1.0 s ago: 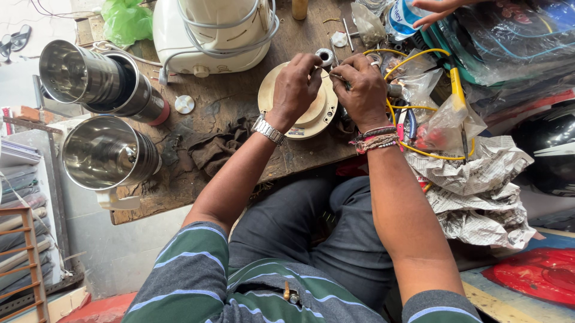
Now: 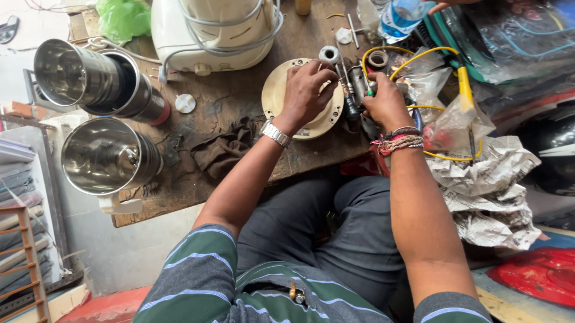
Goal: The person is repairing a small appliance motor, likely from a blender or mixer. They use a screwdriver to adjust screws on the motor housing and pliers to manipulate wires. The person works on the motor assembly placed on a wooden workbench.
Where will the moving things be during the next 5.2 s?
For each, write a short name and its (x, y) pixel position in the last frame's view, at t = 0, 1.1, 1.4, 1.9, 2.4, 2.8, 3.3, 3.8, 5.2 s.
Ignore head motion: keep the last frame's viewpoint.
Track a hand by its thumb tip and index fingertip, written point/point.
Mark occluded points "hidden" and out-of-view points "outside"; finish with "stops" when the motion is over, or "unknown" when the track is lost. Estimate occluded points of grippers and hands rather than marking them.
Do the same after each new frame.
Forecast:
red-handled pliers: hidden hidden (379, 141) (375, 96) (368, 102) (353, 115) (347, 91) (343, 87) (346, 85)
small green-handled screwdriver: (367, 84) (352, 101) (352, 101) (352, 101) hidden hidden hidden hidden hidden
left hand: (335, 86)/(334, 81) (333, 82)/(332, 80) (333, 81)/(332, 80) (334, 81)/(332, 81) (335, 77)/(332, 73) (334, 74)/(328, 74) (333, 69)/(327, 70) (329, 69)/(324, 68) (326, 68)/(328, 64)
right hand: (366, 99)/(370, 78) (373, 122)/(372, 123) (375, 120)/(384, 109) (392, 67)/(382, 71) (358, 94)/(354, 93) (341, 104)/(343, 99) (341, 107)/(343, 95) (340, 108)/(337, 97) (345, 112)/(346, 102)

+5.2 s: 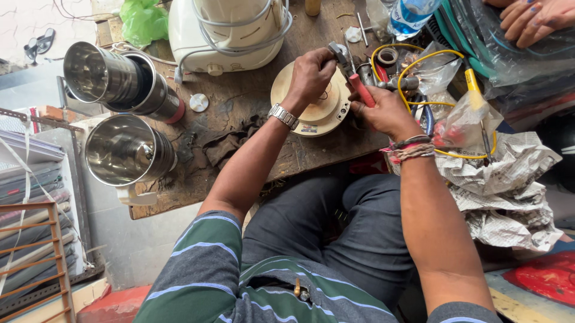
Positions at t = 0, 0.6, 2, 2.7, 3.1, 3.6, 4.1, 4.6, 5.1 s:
red-handled pliers: (352, 79) (356, 93) (372, 78) hidden hidden hidden hidden hidden hidden
left hand: (332, 62)/(335, 58) (336, 60)/(337, 65) (339, 60)/(341, 64) (315, 80)/(305, 66) (336, 94)/(336, 88) (336, 81)/(334, 79) stops
right hand: (350, 106)/(352, 96) (368, 95)/(358, 107) (375, 89)/(368, 92) (347, 88)/(352, 69) (346, 88)/(349, 78) (346, 85)/(348, 79) (345, 83)/(351, 78) (347, 87)/(350, 70) (342, 83)/(342, 85)

